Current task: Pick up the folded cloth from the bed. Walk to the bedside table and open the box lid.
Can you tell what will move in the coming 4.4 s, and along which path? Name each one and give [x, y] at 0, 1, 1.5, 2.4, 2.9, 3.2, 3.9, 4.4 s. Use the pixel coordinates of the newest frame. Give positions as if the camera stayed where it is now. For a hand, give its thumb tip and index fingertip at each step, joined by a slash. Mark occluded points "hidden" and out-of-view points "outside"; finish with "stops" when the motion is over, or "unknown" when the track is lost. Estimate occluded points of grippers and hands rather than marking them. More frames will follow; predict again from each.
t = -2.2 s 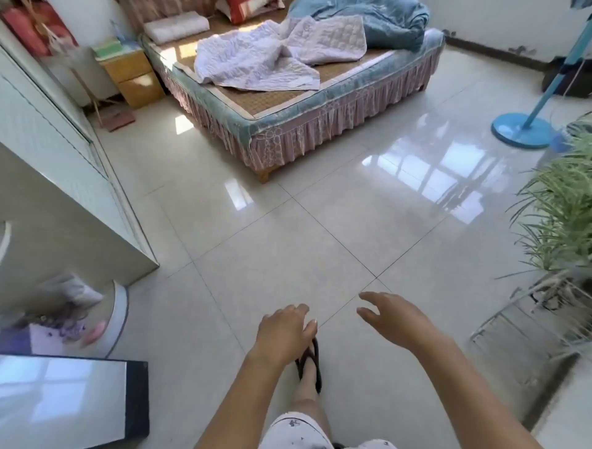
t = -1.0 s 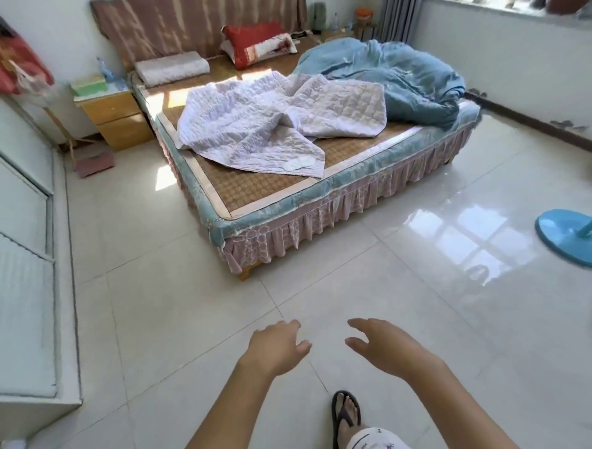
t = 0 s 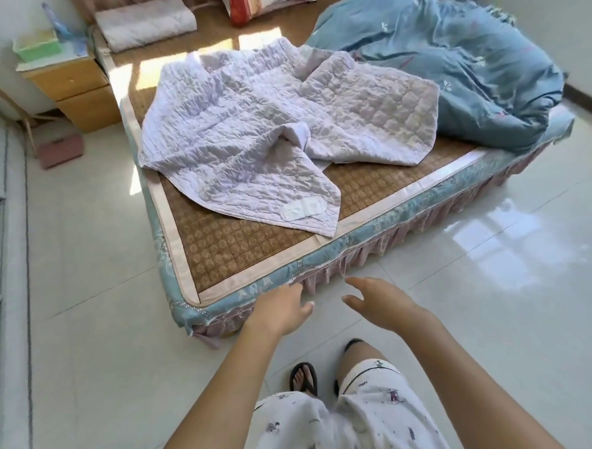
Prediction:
small floral and white cloth: [303, 207] [306, 206] [310, 212] [264, 186] [148, 271] [52, 322] outside outside
left hand: [311, 301]/[297, 295] [301, 207]/[299, 201] [302, 209]/[303, 204] [255, 180]/[254, 179] [124, 277]/[122, 281] [23, 309]/[27, 313] outside outside
right hand: [344, 295]/[344, 275] [326, 203]/[325, 203] [327, 199]/[326, 200] [264, 174]/[258, 174] [138, 259]/[149, 259] [30, 310]/[55, 313] outside outside

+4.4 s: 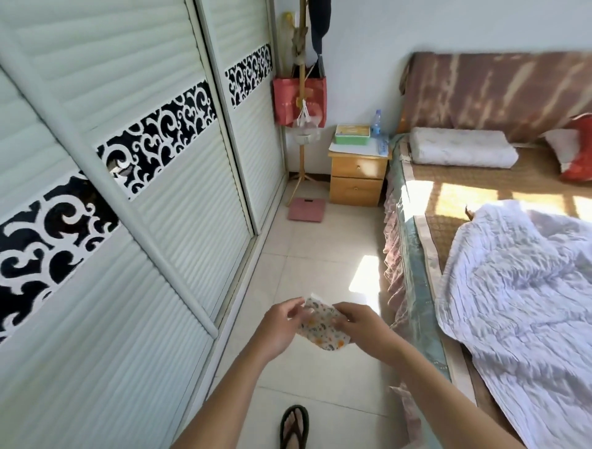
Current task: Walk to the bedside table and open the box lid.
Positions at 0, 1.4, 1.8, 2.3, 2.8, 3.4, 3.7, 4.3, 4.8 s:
small floral and white cloth: [322, 325] [351, 129] [345, 107] [352, 98] [349, 109] [344, 127] [344, 132] [342, 147] [342, 147]
left hand: [312, 307]/[310, 298] [353, 130]/[350, 131] [344, 106]/[343, 106] [349, 99]/[349, 100] [346, 112]/[346, 112] [341, 128]/[340, 130] [341, 131]/[339, 135] [339, 148]/[337, 152] [338, 134]/[335, 137]
right hand: [335, 321]/[323, 318] [355, 128]/[356, 125] [357, 113]/[359, 118] [369, 107]/[370, 110] [372, 123]/[372, 128] [371, 136]/[370, 139] stops

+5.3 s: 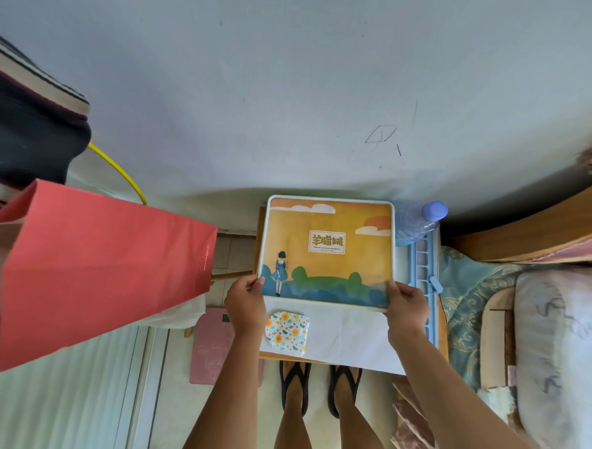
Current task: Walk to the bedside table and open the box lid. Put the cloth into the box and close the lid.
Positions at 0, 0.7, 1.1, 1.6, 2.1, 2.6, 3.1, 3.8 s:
small floral and white cloth: [287, 332] [287, 332] [287, 332] [287, 332] [287, 332] [295, 334] [299, 331] [328, 262]
yellow illustrated box lid: [327, 251] [398, 340] [454, 355] [442, 336] stops
left hand: [260, 281]/[259, 279] [323, 366]/[321, 368] [376, 363]/[370, 362] [368, 349]/[362, 346] [340, 345]/[329, 335] [283, 339]/[294, 308] [295, 327]/[289, 319] [311, 275]/[311, 265]
right hand: [392, 283]/[393, 287] [466, 380]/[467, 383] [514, 408]/[514, 408] [499, 382]/[498, 382] [460, 373]/[467, 359] [374, 358]/[374, 345] [372, 349]/[368, 342] [383, 344]/[377, 338]

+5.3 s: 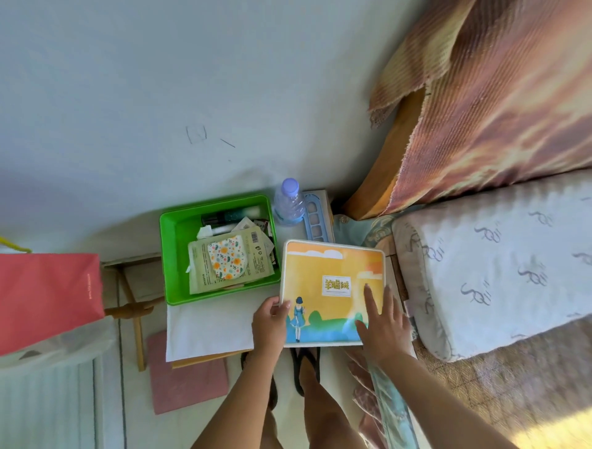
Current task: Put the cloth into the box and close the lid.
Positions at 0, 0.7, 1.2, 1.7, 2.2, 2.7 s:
yellow illustrated box lid: [334, 293] [210, 276] [225, 251] stops
left hand: [287, 300]/[286, 302] [151, 294]/[157, 295] [166, 267]/[165, 266] [174, 267]/[169, 275] [175, 287]/[176, 289] [195, 273]/[170, 244]
right hand: [357, 317]/[368, 282] [273, 300]/[278, 290] [289, 269]/[289, 264] [278, 263]/[289, 261] [281, 268]/[286, 269] [262, 266]/[279, 242]

